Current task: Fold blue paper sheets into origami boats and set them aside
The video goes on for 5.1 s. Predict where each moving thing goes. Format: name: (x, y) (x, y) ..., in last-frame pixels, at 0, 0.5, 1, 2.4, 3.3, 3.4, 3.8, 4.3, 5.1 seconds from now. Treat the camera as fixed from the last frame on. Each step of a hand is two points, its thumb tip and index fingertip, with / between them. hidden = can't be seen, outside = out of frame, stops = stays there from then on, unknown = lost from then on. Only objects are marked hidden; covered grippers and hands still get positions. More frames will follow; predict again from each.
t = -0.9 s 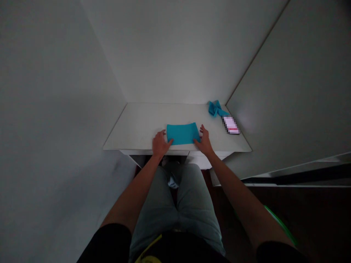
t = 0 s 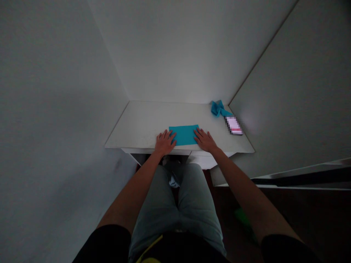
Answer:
blue origami paper: (184, 135) (186, 135) (185, 135) (187, 135) (185, 144) (186, 140) (184, 135) stops
left hand: (175, 141)/(176, 133) (175, 140)/(175, 133) (177, 142)/(175, 133) (186, 136)/(179, 130) (180, 141)/(185, 140) (183, 143)/(185, 140) (175, 143)/(176, 137) (177, 144)/(176, 137) (173, 139)/(179, 137)
right hand: (194, 138)/(193, 130) (194, 152)/(193, 138) (194, 139)/(195, 136) (191, 141)/(190, 137) (191, 142)/(188, 137) (190, 143)/(189, 136) (189, 144)/(191, 135) (192, 140)/(191, 137) (194, 140)/(189, 137)

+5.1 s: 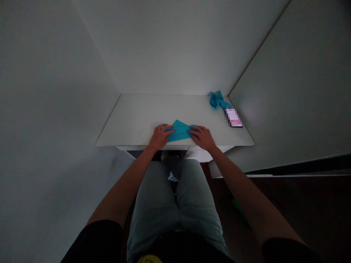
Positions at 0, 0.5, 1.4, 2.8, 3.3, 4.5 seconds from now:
blue origami paper: (180, 131) (181, 136) (180, 135) (181, 138) (181, 138) (176, 139)
left hand: (170, 134)/(176, 132) (176, 147)/(179, 136) (168, 133)/(166, 125) (168, 137)/(165, 131) (167, 136)/(168, 130) (169, 145)/(172, 137)
right hand: (192, 135)/(187, 131) (187, 147)/(187, 136) (191, 132)/(189, 126) (192, 135)/(191, 128) (192, 138)/(193, 128) (180, 146)/(177, 136)

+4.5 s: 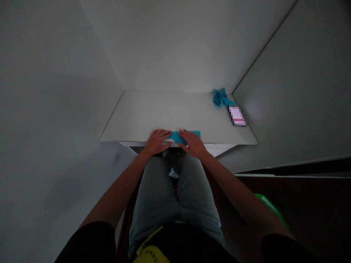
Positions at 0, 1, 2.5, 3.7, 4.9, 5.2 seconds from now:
blue origami paper: (178, 137) (180, 123) (178, 122) (181, 127) (180, 127) (180, 130)
left hand: (170, 142)/(174, 135) (168, 127)/(166, 125) (171, 128)/(170, 122) (171, 128)/(172, 127) (176, 135)/(174, 121) (173, 133)/(174, 128)
right hand: (182, 143)/(179, 134) (194, 129)/(194, 127) (193, 124)/(193, 124) (189, 128)/(191, 124) (185, 131)/(185, 119) (187, 132)/(183, 128)

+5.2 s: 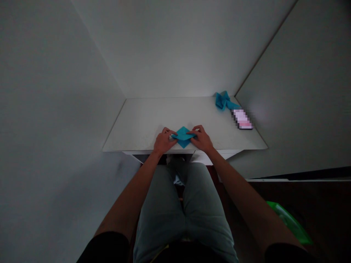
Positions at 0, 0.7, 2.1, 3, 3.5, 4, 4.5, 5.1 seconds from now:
blue origami paper: (183, 137) (186, 139) (187, 136) (186, 135) (187, 131) (189, 131) (189, 132) (192, 136)
left hand: (176, 140)/(177, 135) (178, 139)/(178, 137) (179, 134)/(180, 133) (182, 134)/(182, 136) (181, 129)/(179, 132) (184, 132)/(181, 125) (184, 133)/(184, 126) (186, 136)/(186, 130)
right hand: (190, 139)/(186, 133) (194, 138)/(192, 136) (195, 135)/(193, 133) (197, 135)/(192, 132) (191, 135)/(191, 136) stops

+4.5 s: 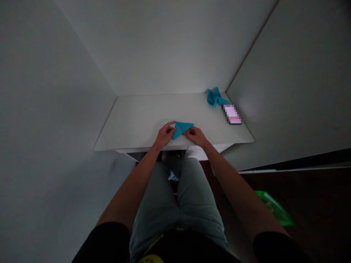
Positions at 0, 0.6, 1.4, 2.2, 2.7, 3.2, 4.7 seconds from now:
left hand: (176, 129)/(176, 122) (178, 132)/(179, 126) (175, 128)/(178, 124) (177, 127)/(177, 129) (173, 123)/(172, 127) (177, 128)/(173, 127) (163, 119)/(168, 126)
right hand: (182, 133)/(185, 133) (184, 133)/(183, 132) (183, 132)/(183, 125) (185, 128)/(185, 131) (190, 123)/(193, 126) (189, 125)/(193, 125) (192, 140)/(189, 135)

